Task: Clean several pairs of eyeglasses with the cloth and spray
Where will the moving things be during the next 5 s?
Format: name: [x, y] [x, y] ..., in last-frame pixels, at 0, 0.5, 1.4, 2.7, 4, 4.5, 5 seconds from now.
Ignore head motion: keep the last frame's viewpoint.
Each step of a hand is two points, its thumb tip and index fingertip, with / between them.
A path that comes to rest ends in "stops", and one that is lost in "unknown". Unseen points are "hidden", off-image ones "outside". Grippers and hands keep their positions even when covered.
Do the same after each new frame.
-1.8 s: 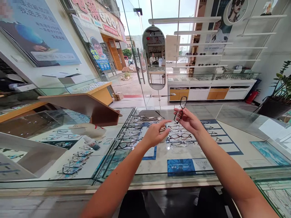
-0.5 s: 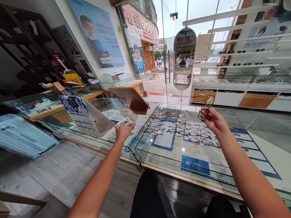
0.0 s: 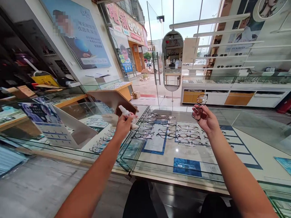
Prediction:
black-framed eyeglasses: [199, 107] [192, 111] [178, 121] [188, 115] [189, 114] [190, 113] [180, 120]
small white spray bottle: [126, 113] [169, 116] [169, 122] [118, 128] hidden [116, 130] [116, 130]
beige cleaning cloth: [134, 126] [168, 124] [167, 129] hidden [117, 138] [170, 122] [171, 127]
left hand: [140, 113]/[137, 114] [171, 115]/[170, 116] [172, 113]/[171, 124] [126, 130]/[123, 133] [123, 131]/[119, 126] [174, 112]/[173, 114] [174, 115]/[174, 119]
right hand: [201, 107]/[203, 108] [192, 110]/[195, 113] [178, 120]/[181, 122] [190, 113]/[191, 115] [191, 113]/[192, 115] [193, 112]/[194, 113] [182, 120]/[183, 121]

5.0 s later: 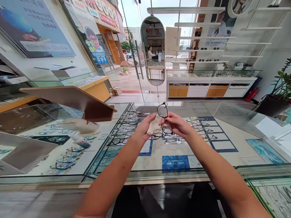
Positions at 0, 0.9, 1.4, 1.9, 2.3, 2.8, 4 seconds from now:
black-framed eyeglasses: [165, 119] [178, 108] [183, 105] [173, 111] [170, 112] stops
beige cleaning cloth: [155, 127] [164, 122] [167, 116] [156, 117] [155, 127] [159, 130] [161, 127]
left hand: [158, 113]/[158, 118] [164, 122]/[164, 120] [155, 111]/[153, 113] unknown
right hand: [166, 119]/[167, 119] [180, 106]/[181, 107] [185, 103]/[187, 104] [176, 108]/[178, 111] [172, 111]/[175, 114] [170, 113]/[173, 114] [170, 110]/[174, 114]

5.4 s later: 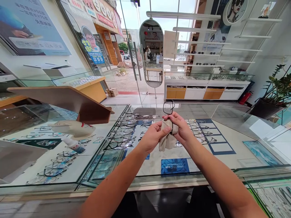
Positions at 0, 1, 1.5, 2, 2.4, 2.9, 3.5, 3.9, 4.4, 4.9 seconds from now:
black-framed eyeglasses: [170, 116] [169, 117] [166, 117] [166, 116] [168, 117] [166, 121] [161, 128] [163, 125] stops
beige cleaning cloth: [167, 136] [169, 133] [162, 135] [163, 133] [167, 135] [158, 128] [155, 127] [154, 128] [155, 129] [156, 126]
left hand: [172, 127]/[171, 126] [172, 128]/[173, 121] [164, 119]/[167, 120] [169, 125]/[169, 120] [166, 121]/[170, 122] [154, 113]/[158, 115] [151, 112]/[159, 114] [154, 114]/[160, 116] [163, 121]/[158, 120] [160, 119]/[159, 118]
right hand: [169, 116]/[172, 118] [171, 114]/[172, 118] [166, 118]/[168, 121] [167, 117]/[166, 119] [169, 115]/[169, 119] [167, 119]/[168, 123] [161, 129]/[165, 131] [163, 124]/[165, 127] stops

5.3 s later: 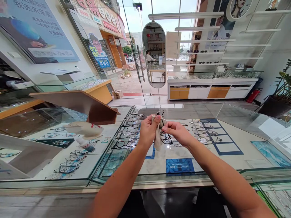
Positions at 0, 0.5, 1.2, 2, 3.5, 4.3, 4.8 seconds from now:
black-framed eyeglasses: [163, 128] [170, 119] [171, 122] [173, 118] [172, 119] [171, 121] [169, 122]
beige cleaning cloth: [157, 133] [163, 125] [169, 130] [165, 132] [166, 131] [165, 133] [165, 134]
left hand: [161, 115]/[159, 122] [156, 113]/[160, 113] [163, 117]/[162, 118] [164, 118]/[161, 117] [163, 119]/[162, 118] stops
right hand: [161, 128]/[165, 131] [172, 116]/[173, 120] [173, 118]/[171, 122] [176, 114]/[172, 118] [174, 116]/[172, 119] [173, 118]/[171, 122] [170, 120]/[167, 122]

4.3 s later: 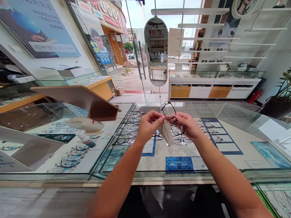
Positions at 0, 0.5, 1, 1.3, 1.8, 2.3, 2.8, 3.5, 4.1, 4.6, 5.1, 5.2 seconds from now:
black-framed eyeglasses: [172, 119] [171, 120] [171, 119] [171, 119] [173, 118] [169, 123] [166, 126] [166, 125] [168, 122] [169, 119] [176, 114] [176, 113]
beige cleaning cloth: [166, 131] [166, 132] [167, 130] [166, 130] [167, 130] [166, 132] [168, 134] [168, 136] [169, 131] [169, 130] [165, 122] [167, 122]
left hand: [165, 117]/[163, 119] [165, 117]/[163, 118] [166, 117]/[163, 117] [166, 117]/[162, 116] [167, 117]/[166, 118] [163, 115]/[163, 120] [163, 118]/[164, 122] [162, 115]/[163, 123] [167, 117]/[165, 120] [169, 118]/[167, 119] [161, 112]/[158, 116] [164, 114]/[160, 118]
right hand: [175, 116]/[172, 121] [172, 118]/[168, 120] [173, 117]/[170, 121] [174, 117]/[173, 123] [176, 114]/[174, 120] [171, 122]/[171, 127] [168, 126]/[168, 130] [168, 123]/[168, 127] [170, 120]/[169, 125] [172, 117]/[171, 122] [178, 111]/[179, 115] [178, 111]/[179, 115]

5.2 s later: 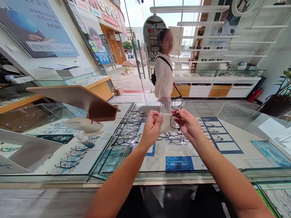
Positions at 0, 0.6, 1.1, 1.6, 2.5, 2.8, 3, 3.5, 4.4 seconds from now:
beige cleaning cloth: [166, 122] [174, 121] [171, 124] [172, 123] [170, 132] [172, 131] [172, 131] [170, 131] [169, 125]
left hand: [163, 114]/[160, 118] [172, 124]/[171, 125] [175, 124]/[172, 122] [175, 122]/[172, 123] [175, 123]/[176, 121] [177, 126]/[178, 123] [176, 125]/[177, 121] [171, 119]/[174, 120] [176, 125]/[175, 120]
right hand: [178, 111]/[179, 115] [178, 111]/[179, 114] [176, 113]/[178, 116] [177, 113]/[178, 116] [176, 113]/[176, 116] [177, 112]/[176, 115] [176, 112]/[176, 116] [173, 115]/[174, 119] [175, 113]/[176, 118]

